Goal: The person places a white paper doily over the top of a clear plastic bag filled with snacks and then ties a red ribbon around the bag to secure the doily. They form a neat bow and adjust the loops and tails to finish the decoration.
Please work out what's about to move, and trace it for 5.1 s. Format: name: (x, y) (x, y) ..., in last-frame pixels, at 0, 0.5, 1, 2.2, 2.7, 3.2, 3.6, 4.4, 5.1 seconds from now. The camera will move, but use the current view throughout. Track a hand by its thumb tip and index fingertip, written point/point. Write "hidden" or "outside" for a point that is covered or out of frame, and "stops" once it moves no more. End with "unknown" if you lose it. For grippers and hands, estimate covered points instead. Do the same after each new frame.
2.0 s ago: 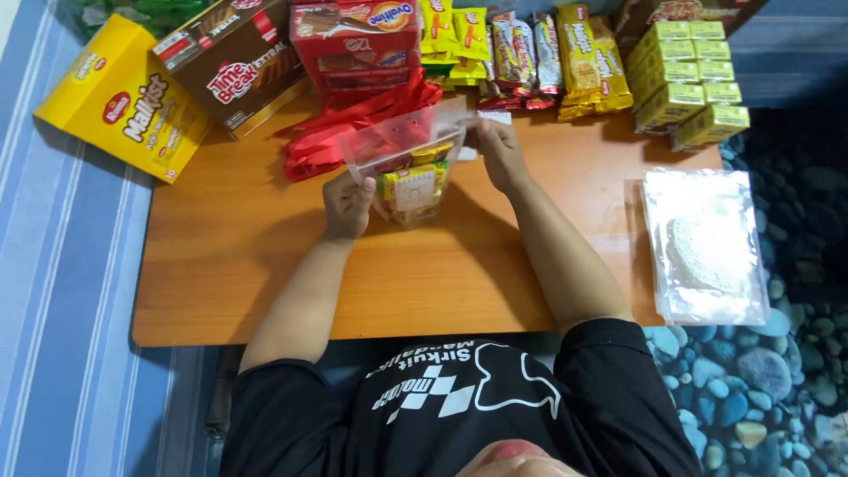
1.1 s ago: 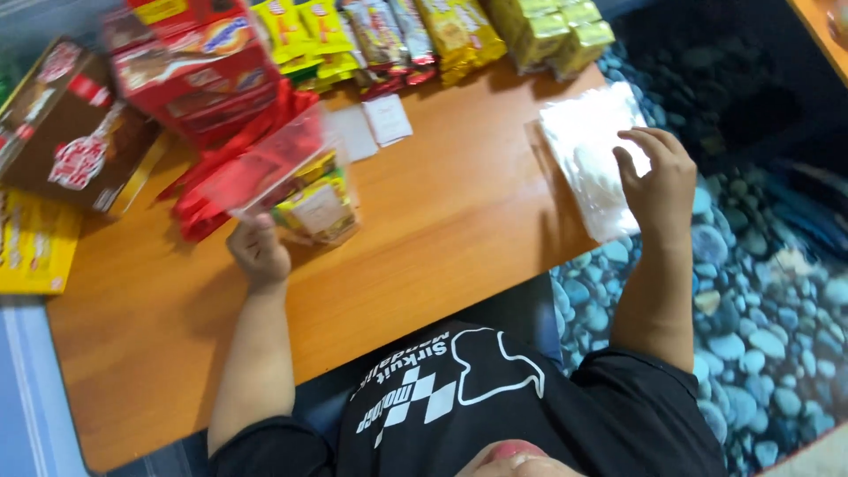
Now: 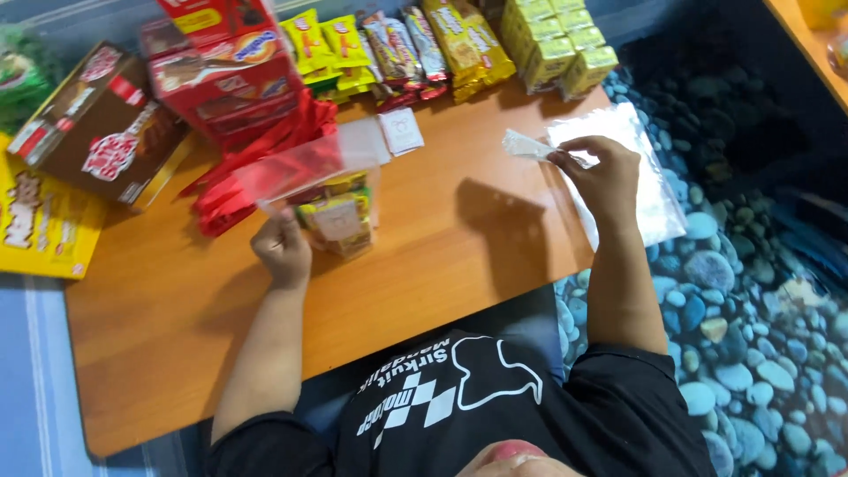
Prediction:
clear plastic bag of snacks: (325, 199) (342, 211) (359, 217) (362, 223) (363, 223) (359, 226) (357, 227) (362, 237) (364, 238)
white paper doily: (530, 146) (428, 147) (350, 129) (324, 158) (328, 171) (340, 172) (342, 177) (348, 193) (352, 193)
left hand: (283, 212)/(293, 242) (294, 209)/(304, 251) (315, 208)/(322, 241) (317, 206)/(321, 248) (317, 207)/(324, 247) (315, 206)/(321, 252) (305, 214)/(315, 237) (320, 209)/(312, 218) (325, 216)/(313, 218)
right hand: (552, 154)/(561, 147) (436, 125)/(436, 112) (367, 100)/(367, 83) (347, 168)/(340, 172) (346, 190)/(333, 160) (376, 154)/(363, 130) (373, 159)/(361, 141) (372, 170)/(355, 147) (386, 182)/(366, 153)

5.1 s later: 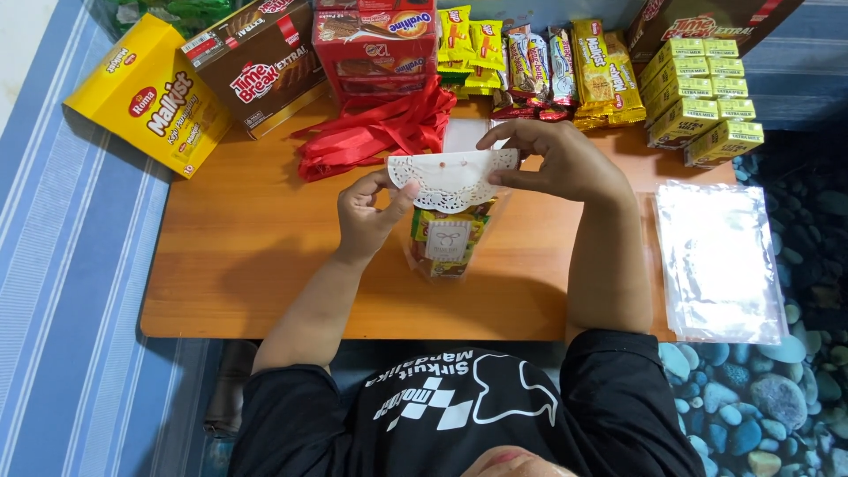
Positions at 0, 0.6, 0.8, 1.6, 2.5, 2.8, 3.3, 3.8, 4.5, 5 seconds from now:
clear plastic bag of snacks: (449, 224) (442, 222) (433, 197) (426, 188) stops
white paper doily: (453, 178) (443, 180) (433, 165) (426, 153) stops
red ribbon strip: hidden hidden hidden hidden (342, 135) (329, 133) (332, 180) (376, 226) (478, 268) (462, 248)
left hand: (420, 191)/(407, 188) (411, 197)/(396, 213) (396, 184)/(395, 187) (354, 179)/(379, 169) (319, 145)/(319, 138) (278, 128)/(269, 118) (303, 184)/(290, 194) (472, 285)/(487, 293) (471, 210)/(476, 198) (452, 204)/(456, 191)
right hand: (493, 177)/(486, 143) (483, 183)/(471, 133) (473, 158)/(470, 113) (477, 151)/(468, 116) (558, 64)/(554, 67) (604, 50)/(601, 58) (511, 185)/(514, 169) (479, 287)/(473, 257) (504, 186)/(497, 186) (469, 194)/(470, 189)

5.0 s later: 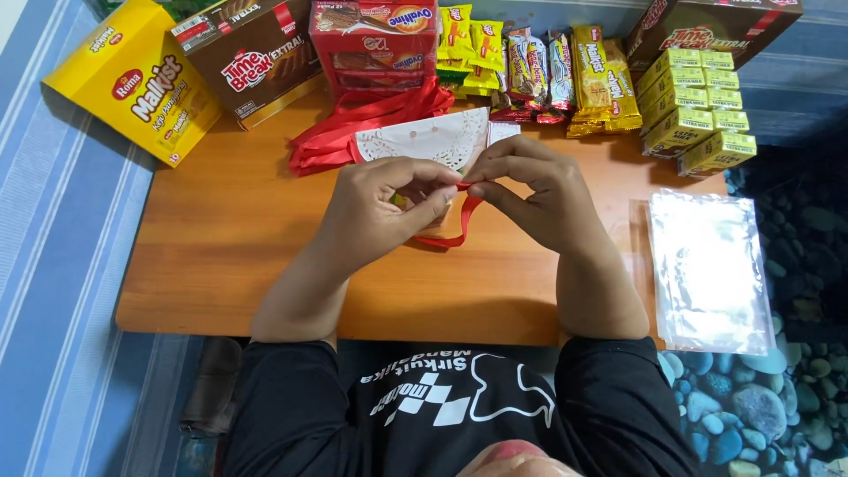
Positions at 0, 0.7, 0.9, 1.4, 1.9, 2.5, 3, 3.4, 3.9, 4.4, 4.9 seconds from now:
red ribbon strip: (458, 241) (457, 255) (456, 258) (452, 256) (467, 229) (449, 228) (450, 229) (450, 230) (450, 229) (450, 229) (455, 221)
left hand: (450, 194)/(455, 180) (453, 193)/(456, 180) (450, 195)/(452, 183) (453, 198)/(451, 181) (408, 151)/(398, 135) (396, 137)/(403, 137) (397, 138)/(402, 132) (398, 137)/(405, 135) (400, 137)/(403, 134) (401, 132)/(401, 139) (400, 149)/(399, 152)
right hand: (467, 185)/(468, 180) (472, 178)/(470, 182) (475, 175)/(468, 192) (463, 177)/(456, 187) (559, 93)/(550, 118) (414, 103)/(411, 98) (414, 141)/(403, 129) (415, 141)/(404, 131) (410, 130)/(402, 133) (413, 138)/(402, 133) (466, 156)/(438, 126)

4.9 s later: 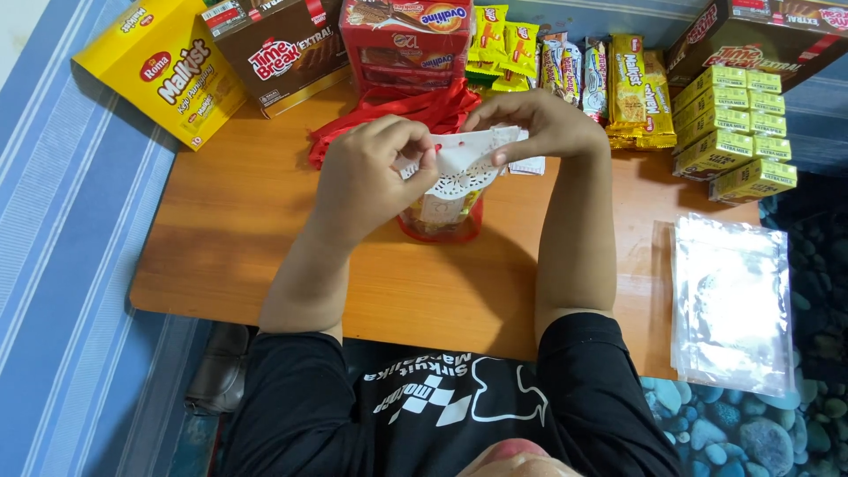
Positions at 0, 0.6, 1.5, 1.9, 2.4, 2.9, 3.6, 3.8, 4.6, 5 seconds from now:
red ribbon strip: (474, 225) (415, 141) (421, 157) (476, 213) (482, 109) (503, 102) (475, 152) (478, 136) (456, 159) (455, 163)
left hand: (427, 152)/(425, 156) (285, 155)/(288, 154) (231, 239)/(255, 236) (208, 212)/(245, 217) (307, 120)/(321, 143) (399, 113)/(391, 119) (451, 153)/(457, 148) (437, 139)/(442, 132) (456, 161)/(447, 148) (449, 156)/(440, 141)
right hand: (493, 163)/(467, 129) (481, 149)/(478, 135) (502, 192)/(505, 174) (480, 200)/(483, 186) (549, 77)/(559, 47) (560, 91)/(589, 59) (503, 171)/(513, 141) (526, 152)/(552, 128) (463, 173)/(471, 137) (460, 150)/(465, 140)

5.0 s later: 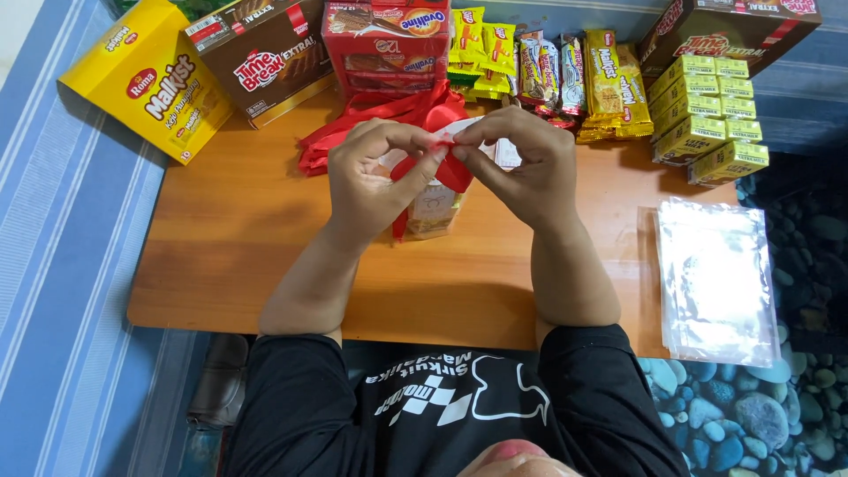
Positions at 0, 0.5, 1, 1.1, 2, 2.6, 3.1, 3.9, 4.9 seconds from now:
red ribbon strip: (449, 156) (446, 136) (442, 141) (442, 141) (476, 81) (409, 162) stops
left hand: (442, 151)/(433, 137) (445, 159)/(444, 143) (442, 151)/(436, 134) (442, 151)/(437, 136) (438, 138)/(431, 135) (427, 142)/(444, 134) (441, 143)/(439, 132) stops
right hand: (453, 144)/(457, 134) (446, 141)/(448, 140) (451, 143)/(445, 146) (449, 143)/(446, 146) (617, 28)/(615, 22) (448, 125)/(442, 120) (447, 152)/(442, 134) (443, 146)/(438, 136) (463, 133)/(446, 134)

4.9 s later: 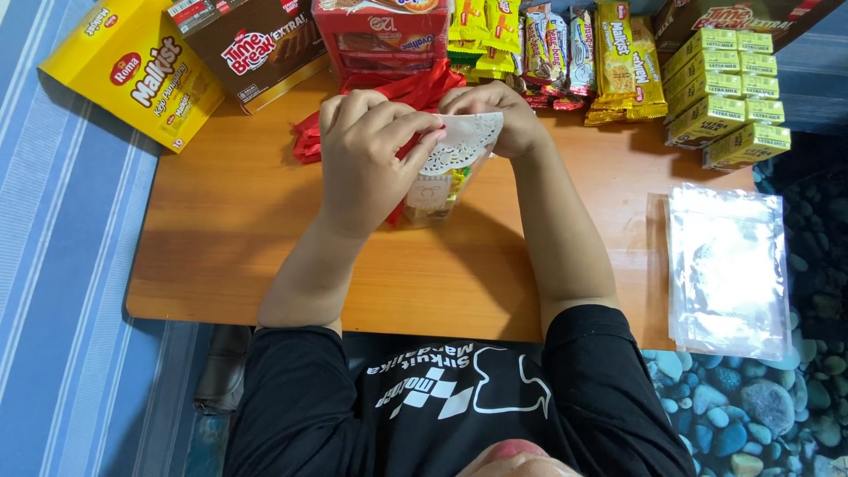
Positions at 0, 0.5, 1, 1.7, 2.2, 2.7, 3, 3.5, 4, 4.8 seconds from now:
white paper doily: (452, 142) (451, 143) (453, 146) (431, 142) (425, 140) (425, 140) (425, 140) (427, 139) (425, 129) (424, 131)
red ribbon strip: (405, 151) (396, 216) (403, 219) (423, 171) (413, 169) (415, 156) (433, 162) (440, 164) (426, 157) (439, 162)
left hand: (441, 126)/(433, 121) (435, 122)/(435, 125) (434, 125)/(426, 132) (406, 228)/(394, 232) (397, 184)/(393, 178) (408, 152)/(403, 151) (404, 150)/(401, 150) (406, 155)/(398, 160) (410, 151)/(409, 143) (407, 167)/(399, 170)
right hand: (463, 118)/(445, 119) (488, 131)/(450, 123) (476, 132)/(450, 131) (477, 128)/(455, 117) (486, 127)/(495, 98) (440, 132)/(439, 135) (454, 170)/(446, 169) (467, 217)/(445, 206) (448, 129)/(448, 126) (461, 172)/(459, 169)

